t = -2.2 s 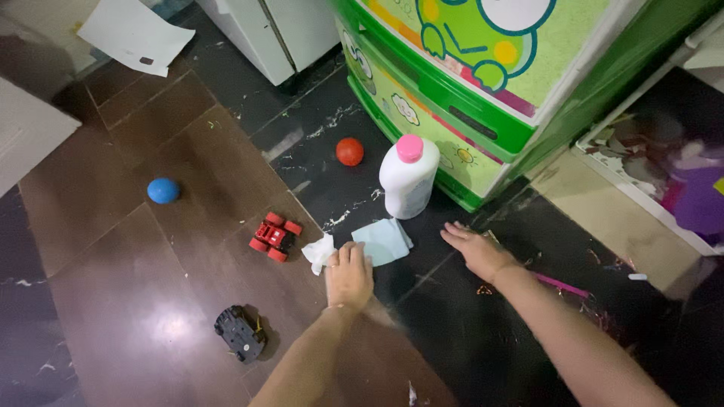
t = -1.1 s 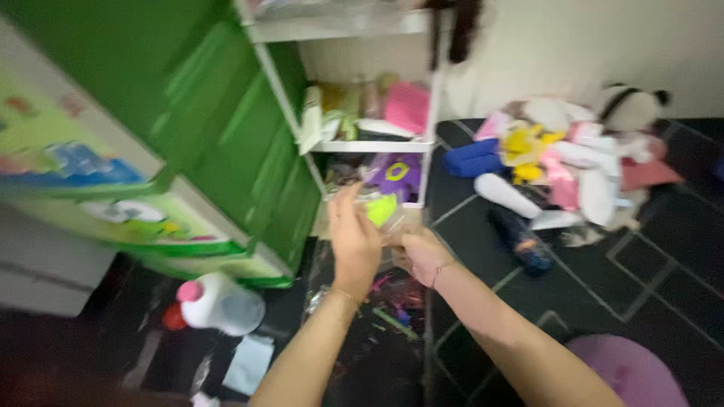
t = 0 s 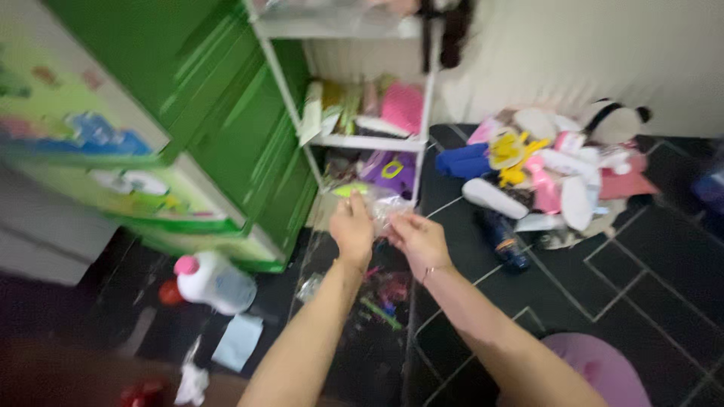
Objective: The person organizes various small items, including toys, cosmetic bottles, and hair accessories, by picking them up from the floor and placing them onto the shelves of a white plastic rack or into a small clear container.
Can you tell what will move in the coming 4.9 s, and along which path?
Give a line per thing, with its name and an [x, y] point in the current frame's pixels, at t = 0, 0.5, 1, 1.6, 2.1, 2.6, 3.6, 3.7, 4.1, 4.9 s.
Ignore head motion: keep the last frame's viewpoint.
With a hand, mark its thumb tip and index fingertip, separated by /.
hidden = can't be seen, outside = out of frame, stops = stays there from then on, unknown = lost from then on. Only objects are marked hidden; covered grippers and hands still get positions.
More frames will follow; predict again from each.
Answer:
small clear container with neon green label: [371, 203] [321, 238] [304, 249] [294, 259] [317, 246] [349, 250] [309, 222] [296, 235] [309, 236] [312, 239]
pink stick: [372, 271] [372, 271] [372, 271] [349, 288] [354, 223] [463, 224] stops
bunch of colorful small hair elastics: [391, 287] [391, 287] [391, 287] [391, 287] [391, 287] [391, 287] [391, 287] [391, 287] [381, 310] [374, 291]
left hand: [355, 193]/[361, 209] [321, 237]/[320, 231] [292, 250]/[292, 247] [283, 262]/[283, 258] [309, 254]/[309, 252] [341, 256]/[343, 254] [322, 227]/[318, 232] [331, 232]/[327, 235] [326, 244]/[320, 245] [318, 246]/[311, 246]
right hand: [392, 218]/[389, 222] [329, 222]/[332, 230] [370, 314]/[374, 307] [351, 284]/[352, 276] [363, 234]/[362, 229] [401, 232]/[408, 220] [327, 313]/[332, 311] [304, 394]/[285, 371] [346, 304]/[338, 285] [392, 303]/[388, 291]

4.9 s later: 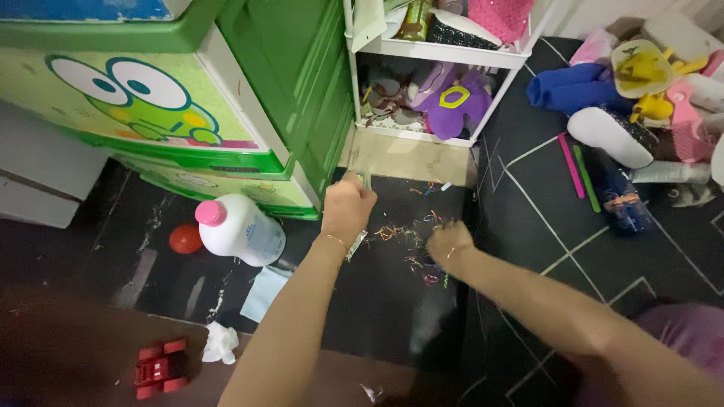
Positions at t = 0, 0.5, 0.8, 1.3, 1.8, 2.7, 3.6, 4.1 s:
small clear container with neon green label: [361, 181] [361, 187] [362, 191] [379, 172] [408, 165] [358, 182] [338, 174] [332, 176]
silver foil pill packet: [356, 244] [356, 244] [356, 244] [356, 244] [356, 244] [356, 244] [371, 215] hidden
small blue hair clip: [436, 269] [436, 269] [421, 225] stops
bunch of colorful small hair elastics: [419, 243] [436, 243] [410, 230] [416, 231] stops
left hand: [368, 190]/[360, 189] [374, 200]/[367, 202] [367, 204]/[359, 203] [387, 181]/[376, 183] [413, 177]/[401, 175] [379, 206]/[339, 136] [364, 188]/[327, 148] [359, 190]/[323, 153]
right hand: [443, 257]/[436, 243] [417, 279]/[462, 293] [424, 236]/[452, 217] [441, 211]/[449, 200] [632, 143]/[625, 133] [370, 170]/[365, 169] [365, 211]/[372, 203] [327, 321]/[309, 310]

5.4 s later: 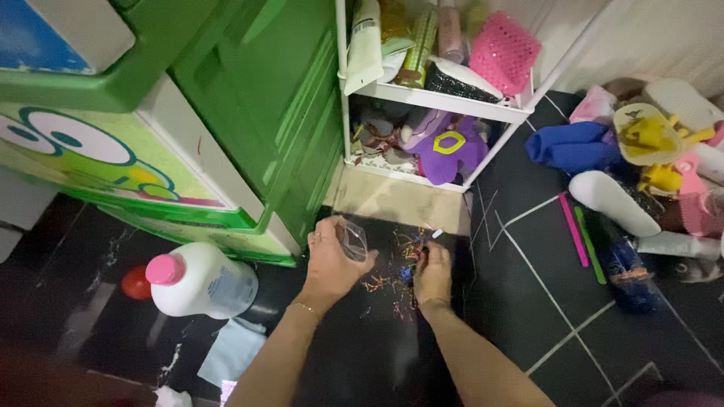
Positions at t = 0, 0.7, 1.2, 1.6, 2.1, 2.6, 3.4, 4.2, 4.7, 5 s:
small clear container with neon green label: [352, 240] [374, 244] [393, 241] [365, 239] [378, 245] [351, 228] [344, 240] [359, 249] [376, 247] [366, 238]
small white cap: [437, 234] [497, 199] [561, 274] [636, 363] stops
small blue hair clip: [406, 272] [406, 272] [406, 272] [406, 272] [406, 272] [406, 272] hidden hidden [395, 236] hidden
left hand: [373, 256]/[342, 221] [407, 266]/[357, 207] [403, 258]/[373, 205] [394, 262]/[358, 204] [395, 264]/[369, 211] [367, 237]/[339, 206] [361, 250]/[333, 220] [375, 263]/[349, 228] [389, 265]/[369, 224] [382, 251]/[351, 214]
right hand: [425, 257]/[430, 243] [503, 205]/[504, 204] [407, 264]/[412, 244] [378, 238]/[376, 236] [384, 238]/[380, 244] [412, 213]/[404, 203] [406, 276]/[415, 274] [408, 264]/[407, 253] [402, 234]/[403, 229] [410, 221]/[413, 205]

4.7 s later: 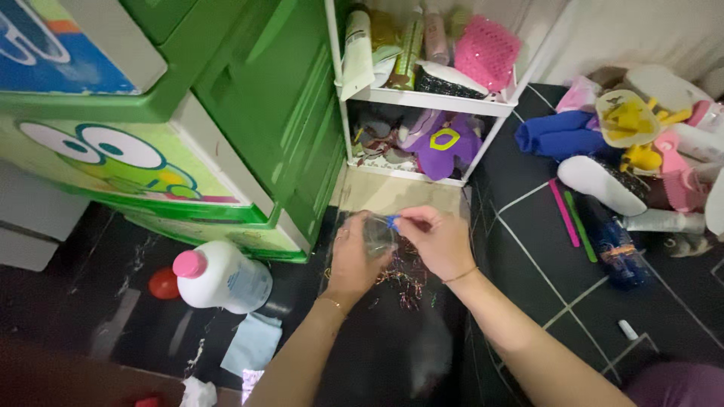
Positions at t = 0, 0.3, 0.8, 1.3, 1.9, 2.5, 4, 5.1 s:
small clear container with neon green label: [377, 234] [366, 227] [332, 233] [346, 227] [390, 235] [392, 224] [356, 213] [363, 216]
bunch of colorful small hair elastics: [406, 279] [406, 279] [404, 242] [401, 234] [396, 197] [383, 215] [340, 222] [356, 210]
left hand: [390, 251]/[368, 214] [382, 238]/[351, 205] [354, 238]/[320, 215] [363, 238]/[334, 211] [400, 248]/[378, 212] [398, 239]/[384, 197] [379, 219]/[352, 198] [382, 226]/[358, 195]
right hand: [400, 220]/[400, 215] [407, 208]/[409, 194] [382, 277]/[430, 246] [396, 249]/[406, 247] [418, 174]/[420, 179] [413, 191]/[418, 187] [409, 198]/[411, 191] [448, 249]/[450, 225]

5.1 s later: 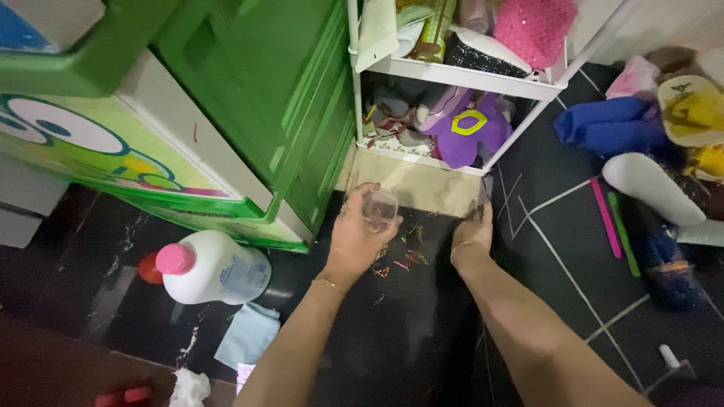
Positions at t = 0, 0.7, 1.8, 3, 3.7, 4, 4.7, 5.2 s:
small clear container with neon green label: [380, 209] [368, 220] [377, 230] [380, 234] [380, 220] [374, 217] [363, 210] [365, 194]
bunch of colorful small hair elastics: [380, 214] [367, 227] [374, 237] [378, 240] [379, 226] [371, 224] [360, 217] [363, 201]
left hand: [400, 221]/[376, 185] [390, 234]/[362, 194] [396, 245]/[369, 204] [396, 249]/[373, 210] [399, 233]/[373, 196] [393, 232]/[370, 200] [383, 222]/[354, 190] [385, 207]/[360, 175]
right hand: [466, 244]/[469, 218] [464, 265]/[470, 237] [476, 284]/[480, 258] [472, 249]/[481, 222] [446, 218]/[454, 205] [461, 193]/[471, 185] [463, 184]/[483, 178] [434, 228]/[460, 211]

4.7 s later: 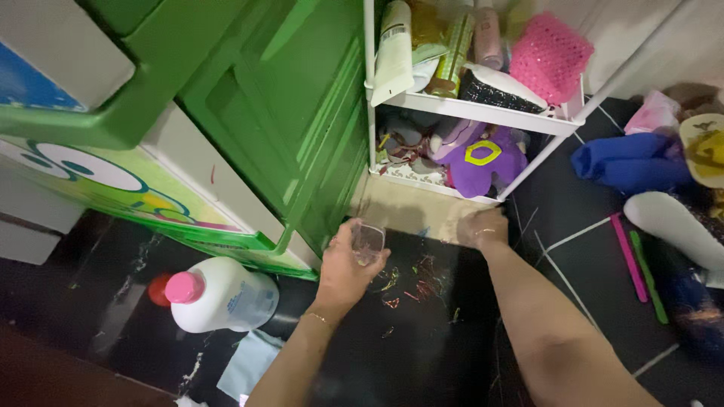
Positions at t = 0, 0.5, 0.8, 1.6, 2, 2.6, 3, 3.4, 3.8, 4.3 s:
small clear container with neon green label: [366, 242] [369, 227] [374, 243] [354, 255] [343, 242] [346, 235] [347, 245] [363, 240] [368, 237] [359, 205]
bunch of colorful small hair elastics: [364, 249] [367, 233] [371, 250] [353, 263] [341, 252] [342, 247] [345, 253] [361, 247] [366, 245] [358, 215]
left hand: [387, 254]/[358, 221] [389, 240]/[365, 207] [393, 257]/[363, 215] [374, 272]/[347, 229] [365, 261]/[336, 214] [364, 255]/[339, 204] [369, 260]/[343, 217] [386, 255]/[359, 212] [388, 253]/[363, 213] [381, 221]/[356, 181]
right hand: [468, 215]/[489, 209] [439, 260]/[465, 244] outside/[404, 388] outside/[450, 406] outside [397, 381]/[394, 331] [403, 325]/[457, 308] [394, 283]/[418, 260] [408, 239]/[411, 222] [319, 354]/[304, 324]

